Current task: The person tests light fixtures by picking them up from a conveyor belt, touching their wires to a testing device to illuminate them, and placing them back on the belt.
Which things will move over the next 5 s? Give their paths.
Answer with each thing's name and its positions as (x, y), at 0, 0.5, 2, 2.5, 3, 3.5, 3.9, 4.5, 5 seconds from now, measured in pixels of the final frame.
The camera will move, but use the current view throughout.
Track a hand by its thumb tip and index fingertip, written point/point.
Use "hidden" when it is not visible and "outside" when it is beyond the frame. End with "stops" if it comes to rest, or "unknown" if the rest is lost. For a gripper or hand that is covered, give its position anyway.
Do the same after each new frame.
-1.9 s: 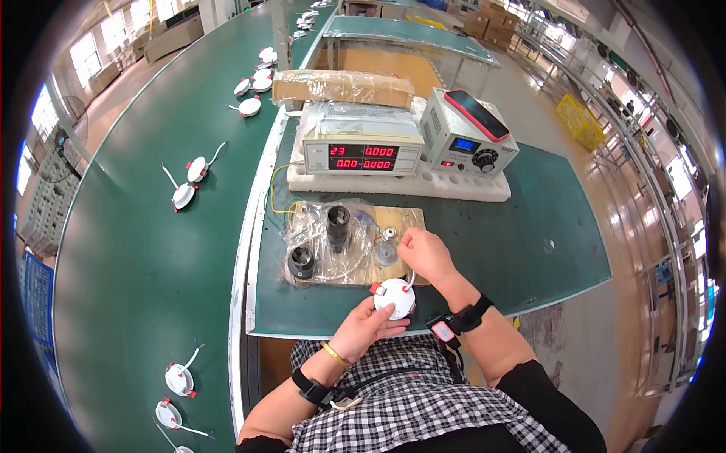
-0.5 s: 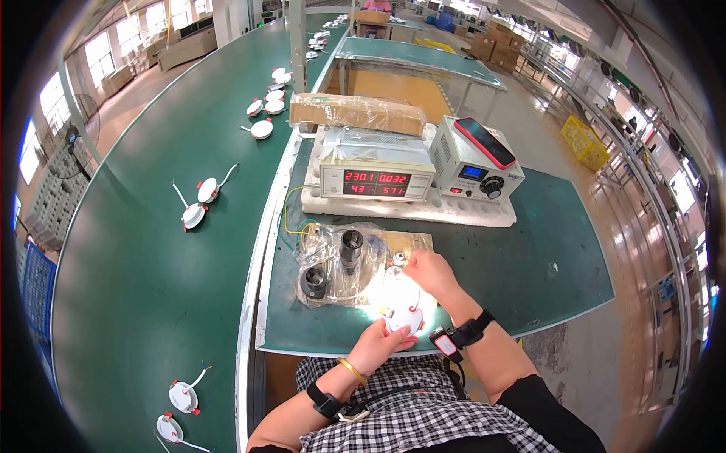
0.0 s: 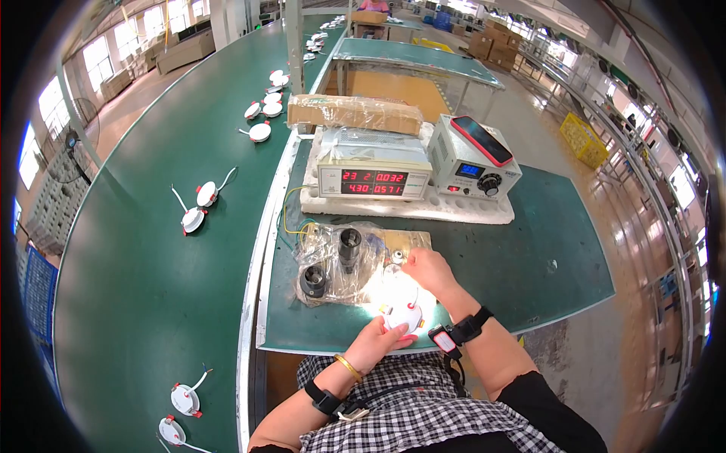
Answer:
white round downlight with red clips: (402, 317) (390, 293) (408, 303) (406, 306) (398, 283) (407, 285) stops
left hand: (405, 326)/(407, 320) (394, 310)/(391, 290) (400, 310)/(411, 312) (400, 310)/(413, 314) (383, 297)/(396, 291) (394, 300)/(405, 291) stops
right hand: (404, 266)/(412, 266) (400, 301)/(398, 264) (406, 261)/(413, 265) (406, 261)/(414, 266) (403, 304)/(398, 271) stops

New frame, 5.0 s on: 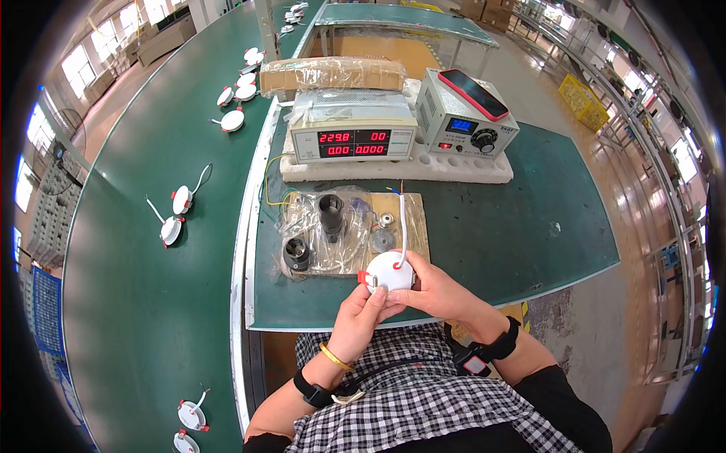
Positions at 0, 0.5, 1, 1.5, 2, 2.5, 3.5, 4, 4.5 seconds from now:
white round downlight with red clips: (389, 274) (390, 274) (398, 279) (411, 286) (408, 292) (382, 310) (175, 409) stops
white round downlight with red clips: (170, 231) (170, 231) (170, 231) (170, 231) (170, 231) (170, 231) (188, 306) (405, 357) (410, 344)
left hand: (380, 289)/(394, 277) (380, 288)/(394, 278) (385, 287)/(404, 282) (402, 293)/(414, 293) (398, 294)/(414, 296) (378, 315)/(388, 312) (225, 308)/(196, 283) (362, 292)/(360, 257) (374, 282)/(384, 253)
right hand: (392, 296)/(393, 256) (393, 295)/(394, 256) (419, 219)/(406, 218) (407, 239)/(412, 245) (404, 242)/(409, 245) (388, 246)/(397, 260) (341, 289)/(332, 277) (387, 288)/(379, 295) (398, 278)/(390, 285)

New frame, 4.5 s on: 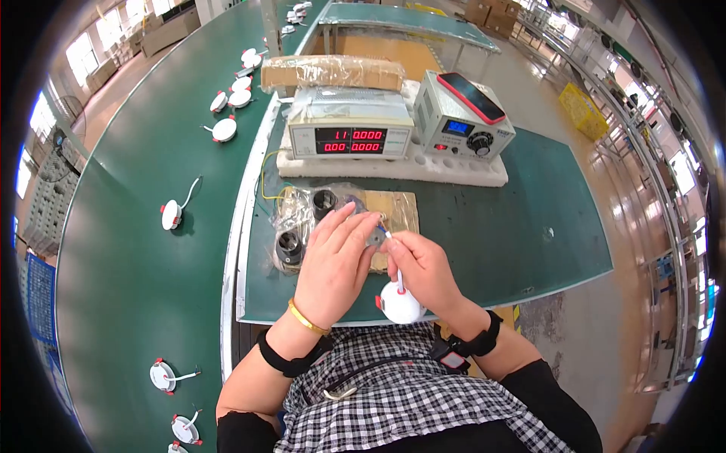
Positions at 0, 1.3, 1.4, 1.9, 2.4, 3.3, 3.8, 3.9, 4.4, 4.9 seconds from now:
white round downlight with red clips: (402, 302) (385, 281) (384, 281) (386, 281) (386, 281) (367, 293) (159, 370) stops
white round downlight with red clips: (170, 215) (170, 215) (170, 215) (170, 215) (170, 215) (170, 215) (170, 215) (159, 240) (250, 278) (383, 314)
left hand: (367, 249)/(378, 217) (391, 288)/(396, 284) (389, 287)/(398, 285) (391, 289)/(400, 289) (394, 293)/(401, 290) (378, 299)/(383, 289) (161, 287)/(145, 278) (173, 256)/(153, 242) (242, 279)/(251, 270) (348, 254)/(345, 239)
right hand: (391, 247)/(383, 255) (393, 233)/(399, 233) (394, 234)/(398, 234) (393, 235)/(398, 236) (392, 234)/(397, 235) (383, 238)/(387, 236) (388, 257)/(387, 253) (383, 261)/(382, 257) (335, 240)/(318, 230) (362, 262)/(357, 272)

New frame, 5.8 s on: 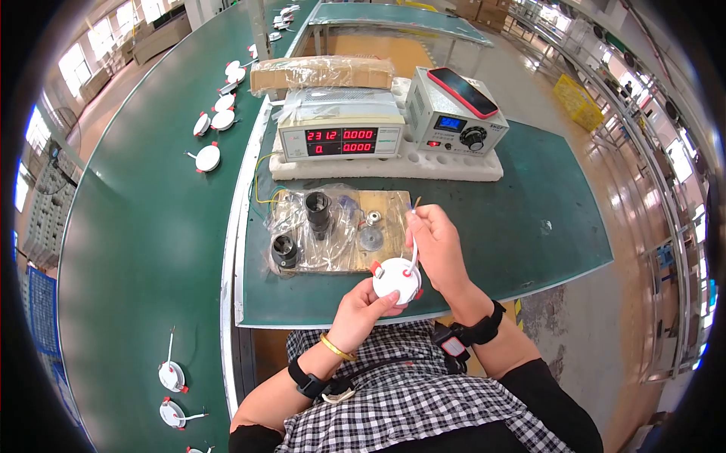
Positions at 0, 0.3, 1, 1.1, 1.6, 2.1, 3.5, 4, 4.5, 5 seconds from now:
white round downlight with red clips: (396, 281) (388, 285) (384, 281) (384, 282) (385, 283) (387, 282) (248, 312) (153, 340) stops
white round downlight with red clips: (208, 159) (208, 159) (208, 159) (208, 159) (208, 159) (208, 159) (208, 159) (208, 159) (195, 185) (345, 304)
left hand: (395, 293)/(396, 282) (393, 296)/(395, 284) (380, 284)/(395, 285) (383, 287)/(395, 285) (389, 290)/(396, 285) (391, 291)/(397, 288) (227, 307)/(251, 295) (194, 208)/(174, 195) (206, 190)/(198, 170) (338, 323)/(343, 275)
right hand: (413, 216)/(406, 220) (393, 233)/(399, 235) (387, 230)/(392, 230) (388, 230)/(391, 230) (386, 231)/(392, 230) (387, 231)/(391, 231) (340, 246)/(343, 234) (385, 242)/(385, 233) (351, 260)/(342, 257) (369, 245)/(355, 243)

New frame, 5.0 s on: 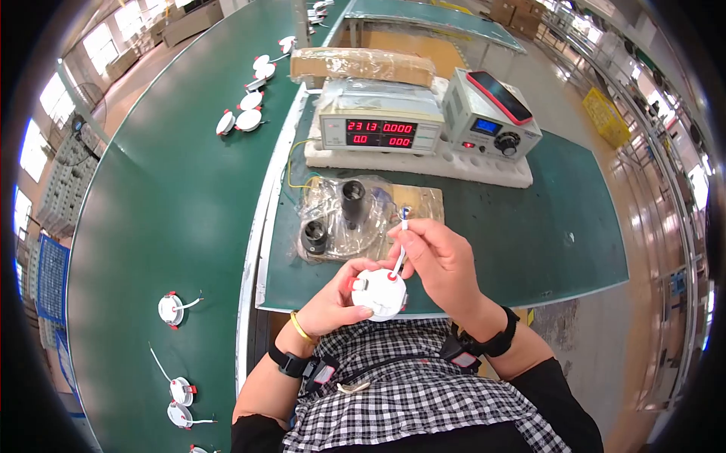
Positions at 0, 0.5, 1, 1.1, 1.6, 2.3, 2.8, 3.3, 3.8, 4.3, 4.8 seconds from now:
white round downlight with red clips: (379, 293) (420, 304) (417, 272) (417, 271) (418, 281) (414, 277) (414, 279) (416, 279) (417, 277) (416, 276) (412, 287)
left hand: (366, 312)/(375, 266) (399, 265)/(408, 224) (407, 295)/(405, 268) (412, 288)/(407, 262) (416, 284)/(421, 279) (410, 278)/(422, 283) (414, 282)/(421, 282) (417, 286)/(423, 283) (417, 285)/(424, 284) (417, 291)/(425, 279) (416, 307)/(424, 286)
right hand: (409, 236)/(394, 234) (414, 259)/(408, 256) (444, 221)/(431, 221) (444, 219)/(431, 220) (422, 230)/(429, 236) (419, 230)/(425, 234) (418, 229)/(421, 231) (418, 230)/(421, 231) (416, 232)/(420, 231) (418, 232)/(422, 231) (408, 239)/(414, 242)

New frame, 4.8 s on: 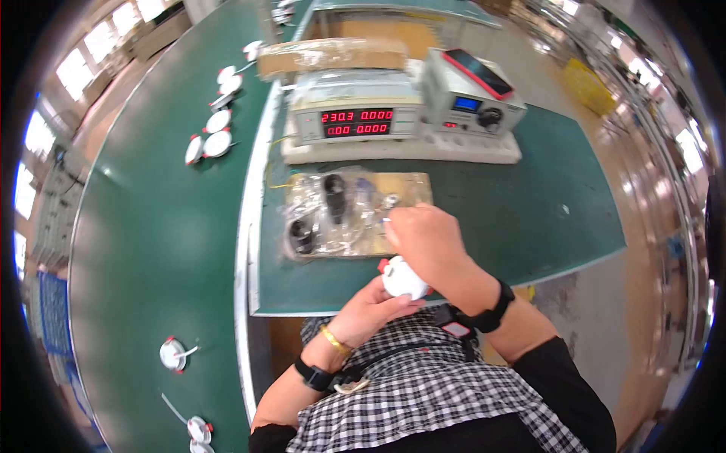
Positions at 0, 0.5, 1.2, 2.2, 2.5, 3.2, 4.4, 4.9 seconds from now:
white round downlight with red clips: (404, 279) (292, 330) (310, 288) (358, 291) (358, 291) (354, 290) (191, 346) (191, 346)
white round downlight with red clips: (217, 144) (217, 144) (217, 144) (217, 144) (217, 144) (217, 144) (217, 164) (293, 266)
left hand: (410, 299)/(417, 276) (269, 357)/(274, 341) (283, 327)/(288, 299) (347, 331)/(358, 306) (354, 339)/(363, 311) (352, 329)/(355, 302) (224, 165)/(209, 150) (252, 262)/(291, 223)
right hand: (394, 230)/(401, 231) (332, 296)/(322, 276) (305, 313)/(288, 294) (375, 315)/(366, 301) (381, 320)/(372, 306) (371, 312)/(363, 299) (380, 296)/(370, 296) (352, 200)/(331, 200)

